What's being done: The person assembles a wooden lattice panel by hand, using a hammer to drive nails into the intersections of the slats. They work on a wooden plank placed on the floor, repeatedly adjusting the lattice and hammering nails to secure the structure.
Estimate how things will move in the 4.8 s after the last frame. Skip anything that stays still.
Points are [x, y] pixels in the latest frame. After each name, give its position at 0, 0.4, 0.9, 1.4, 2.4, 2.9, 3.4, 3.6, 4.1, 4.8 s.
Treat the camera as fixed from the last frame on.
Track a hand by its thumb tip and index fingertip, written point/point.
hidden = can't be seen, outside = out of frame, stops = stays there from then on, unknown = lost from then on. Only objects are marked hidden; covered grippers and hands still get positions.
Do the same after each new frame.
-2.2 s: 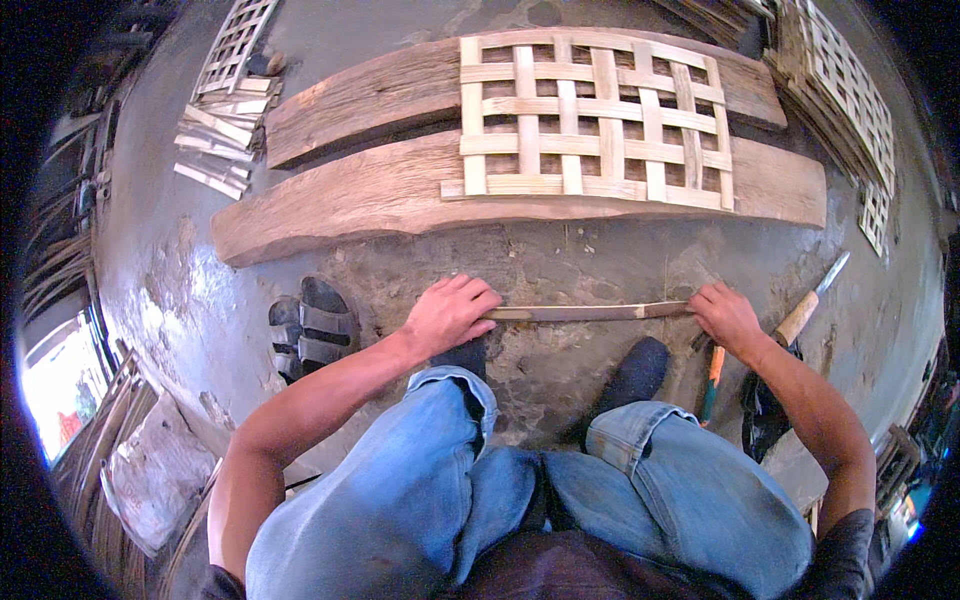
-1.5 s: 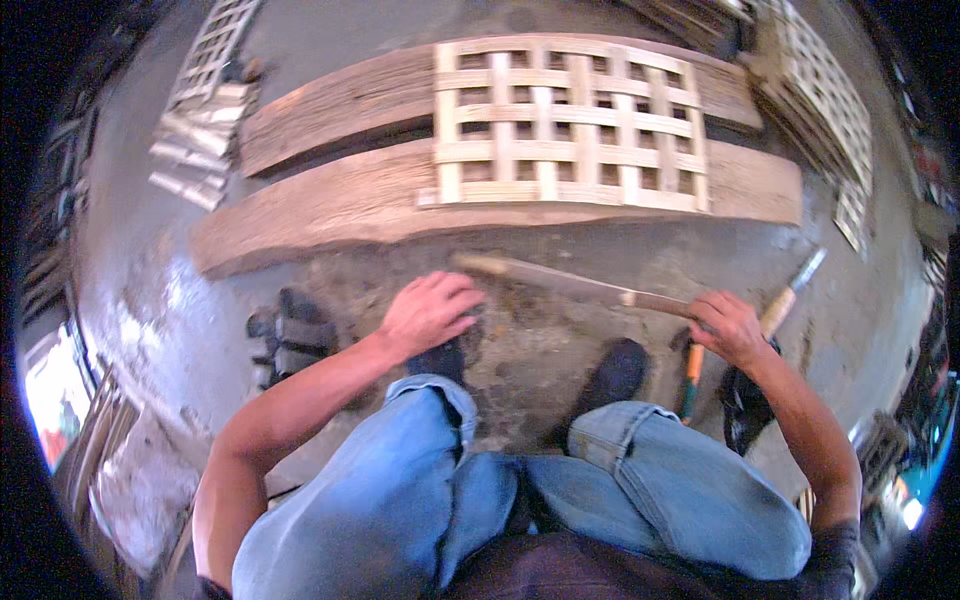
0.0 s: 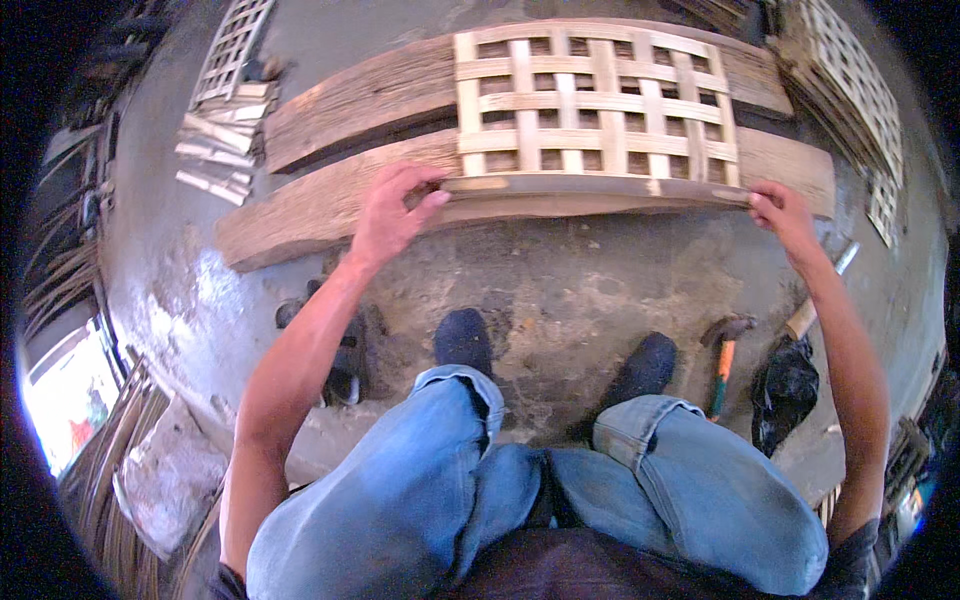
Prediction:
right hand: [751, 196]/[748, 190] [751, 194]/[748, 188] [748, 192]/[746, 188] [746, 193]/[742, 189] [743, 193]/[740, 188] [745, 192]/[744, 188] [748, 191]/[745, 187] [754, 188]/[749, 188] [790, 405]/[782, 412] [778, 388]/[783, 387]

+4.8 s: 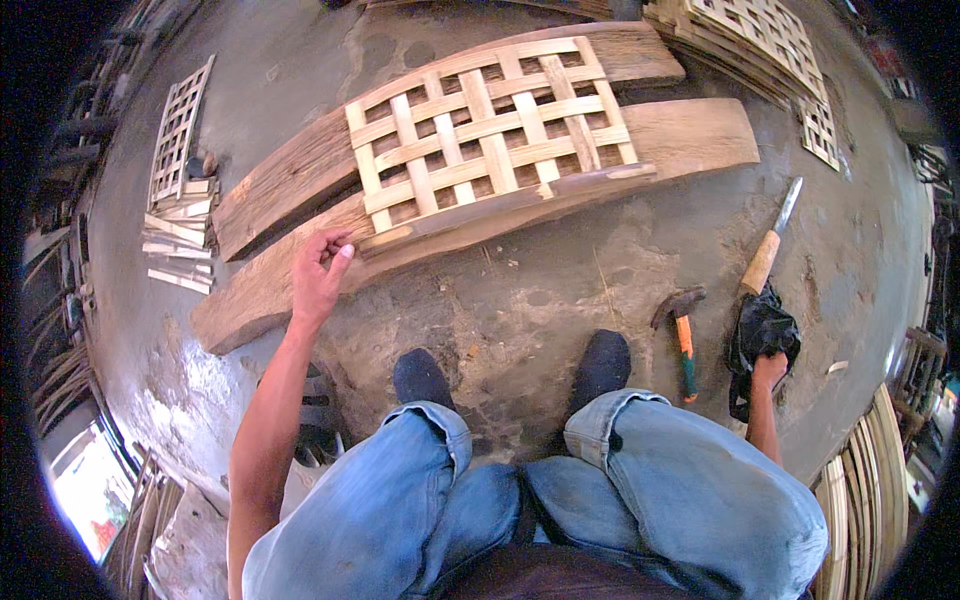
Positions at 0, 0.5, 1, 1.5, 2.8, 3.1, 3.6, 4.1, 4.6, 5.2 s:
long dark bamboo strip: [507, 201] [507, 201] [507, 201] [507, 201] [527, 211] [526, 207] [524, 207] [525, 206] [531, 203] [504, 207]
small metal nail: hidden hidden [474, 306] [424, 311] [403, 236] [400, 234] [400, 236] [401, 235] [406, 234] hidden
left hand: [348, 248]/[346, 233] [352, 237]/[351, 225] [466, 323]/[462, 305] [423, 321]/[417, 309] [395, 257]/[386, 245] [395, 253]/[386, 241] [399, 253]/[390, 239] [401, 251]/[393, 237] [402, 245]/[395, 235] [388, 248]/[381, 240]
right hand: [764, 349]/[770, 347] [793, 369]/[794, 361] [483, 314]/[485, 304] [430, 318]/[419, 299] [413, 241]/[409, 229] [411, 239]/[406, 228] [414, 243]/[403, 232] [420, 241]/[401, 233] [420, 231]/[404, 221] [552, 186]/[552, 168]

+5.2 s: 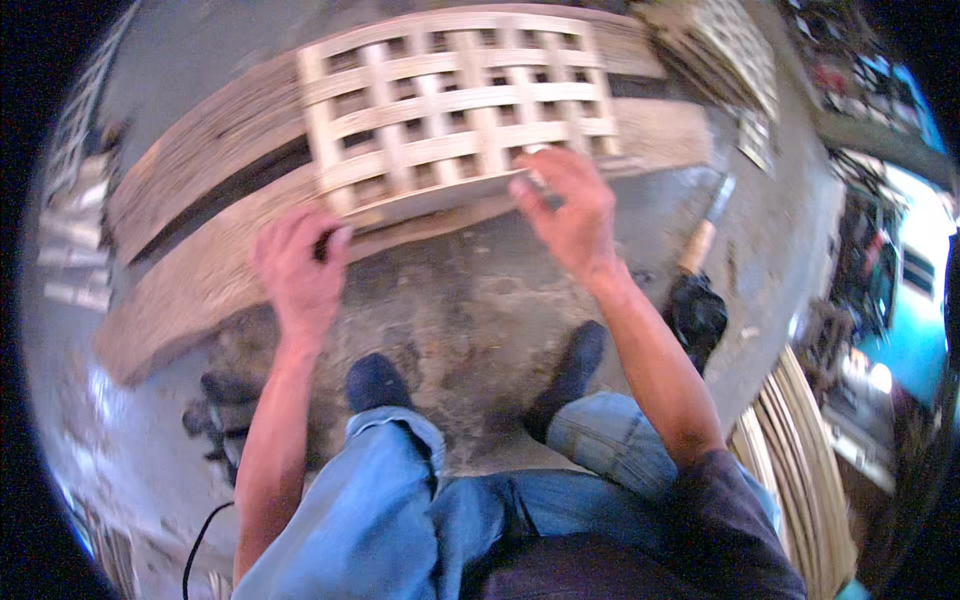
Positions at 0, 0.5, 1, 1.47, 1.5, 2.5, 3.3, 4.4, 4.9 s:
long dark bamboo strip: [477, 189] [484, 189] [489, 187] stops
claw hammer with orange and green handle: [617, 316] [633, 319] [719, 283] [747, 132] [739, 129] [377, 227] [379, 220] [386, 270] [382, 277]
left hand: [338, 233]/[332, 224] [342, 234]/[335, 225] [362, 224]/[355, 217] [368, 224]/[360, 218] [369, 225]/[361, 218] [367, 227]/[357, 215] stops
right hand: [544, 174]/[548, 156] [630, 332]/[637, 317] [721, 293]/[722, 284] [754, 146]/[734, 139] [747, 141]/[727, 136] [379, 219]/[421, 199] [380, 214]/[417, 192] [400, 268]/[419, 261] [399, 272]/[416, 255]

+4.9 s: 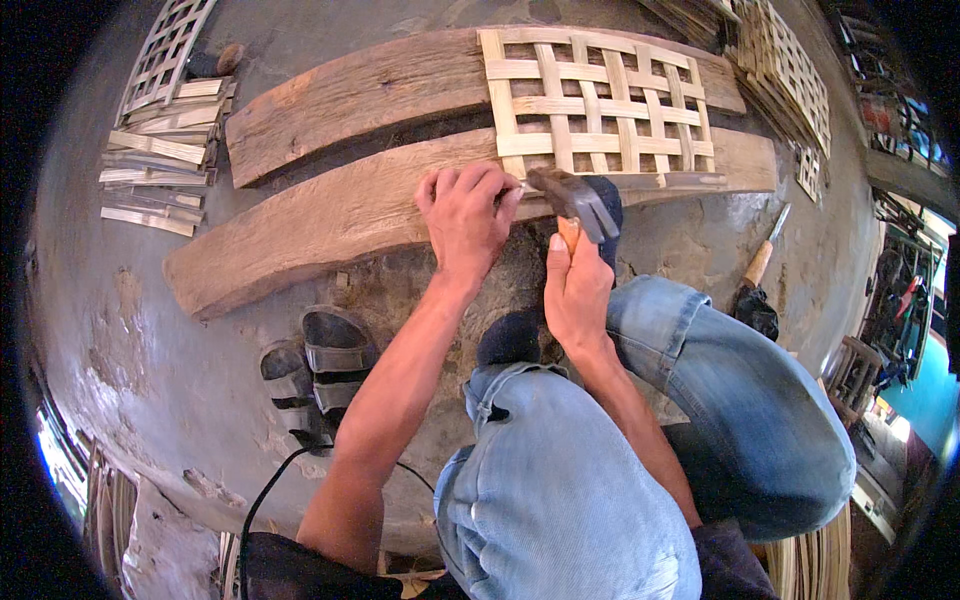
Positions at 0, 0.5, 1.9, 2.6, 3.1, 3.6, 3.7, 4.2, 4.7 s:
claw hammer with orange and green handle: [569, 229] [567, 224] [570, 217] [572, 212] [561, 217] [555, 218] [577, 180] [730, 246] [682, 309]
left hand: [512, 196]/[507, 182] [487, 199]/[483, 183] [498, 195]/[492, 184] [487, 191]/[484, 181] [487, 193]/[481, 183] [489, 195]/[480, 186] [482, 194]/[474, 183] [452, 180]/[449, 173] [437, 181]/[429, 175]
right hand: [554, 235]/[562, 226] [554, 232]/[565, 230] [557, 226]/[568, 228] [557, 222]/[573, 223] [542, 227]/[558, 226] [544, 229]/[559, 228] [571, 190]/[579, 195] [725, 253]/[721, 250] [746, 337]/[746, 336]

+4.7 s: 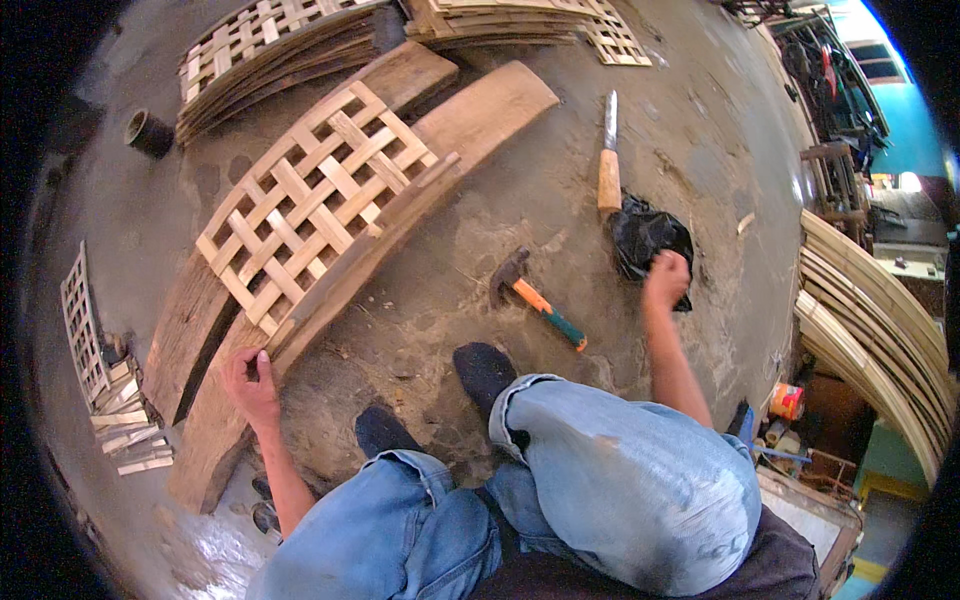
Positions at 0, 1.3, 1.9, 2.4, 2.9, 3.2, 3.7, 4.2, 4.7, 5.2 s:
long dark bamboo strip: [342, 264] [342, 264] [342, 264] [342, 264] [345, 261] [368, 250] [368, 254] [367, 257] [369, 254] [380, 249]
small metal nail: hidden hidden [376, 337] [352, 360] hidden hidden hidden hidden hidden hidden
left hand: [262, 352]/[257, 350] [271, 350]/[267, 347] [380, 348]/[370, 328] [346, 363]/[345, 354] [320, 310]/[305, 291] [334, 309]/[318, 283] [329, 310]/[315, 288] [330, 310]/[315, 289] [330, 308]/[316, 288] [340, 301]/[323, 286]
right hand: [665, 255]/[666, 253] [682, 243]/[685, 240] [378, 341]/[378, 328] [356, 366]/[354, 347] [413, 192]/[410, 182] [485, 141]/[483, 135] [480, 154]/[473, 147] [486, 162]/[475, 153] [487, 158]/[481, 152] [494, 156]/[494, 150]

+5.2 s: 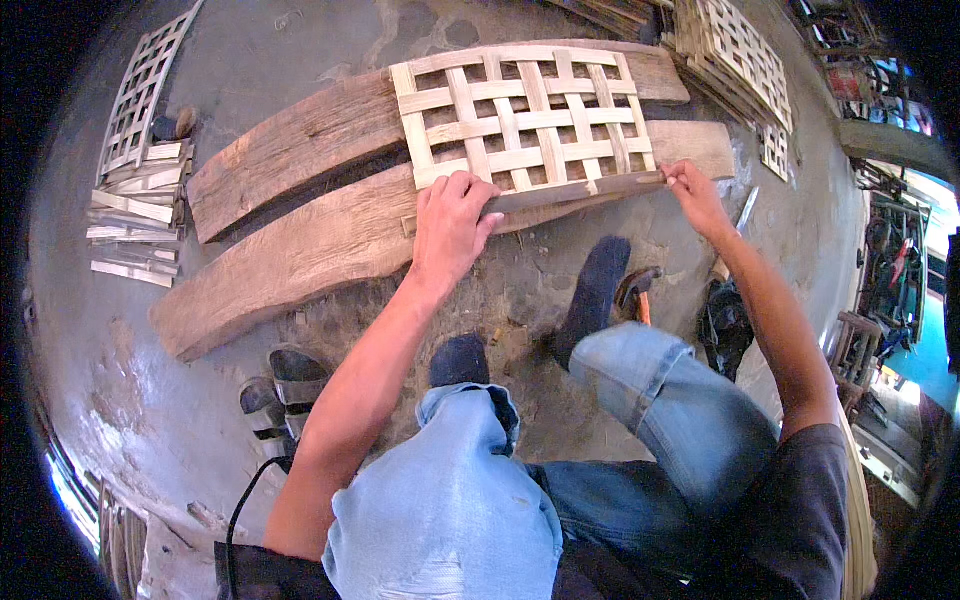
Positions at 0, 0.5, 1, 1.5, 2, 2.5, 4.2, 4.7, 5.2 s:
long dark bamboo strip: [549, 195] [547, 203] [537, 196] [537, 196] [530, 198] [529, 197] [537, 199] [546, 197] [547, 197]
claw hammer with orange and green handle: [643, 304] [643, 304] [643, 304] [643, 304] [643, 304] [643, 304] [643, 304] [690, 288] [648, 118]
small metal nail: hidden hidden hidden [551, 198] [531, 197] [529, 197] hidden hidden hidden
left hand: [496, 219]/[494, 196] [501, 226]/[499, 198] [405, 147]/[399, 130] [486, 212]/[484, 187] [510, 216]/[505, 196] [509, 216]/[505, 194] [520, 204]/[513, 198] [520, 204]/[515, 198] [527, 204]/[522, 197]
right hand: [668, 180]/[669, 174] [678, 177]/[680, 174] [660, 12]/[679, 15] [551, 205]/[556, 198] [533, 205]/[540, 199] [534, 206]/[538, 198] [690, 318]/[693, 313] [678, 311]/[683, 303] [619, 105]/[613, 123]

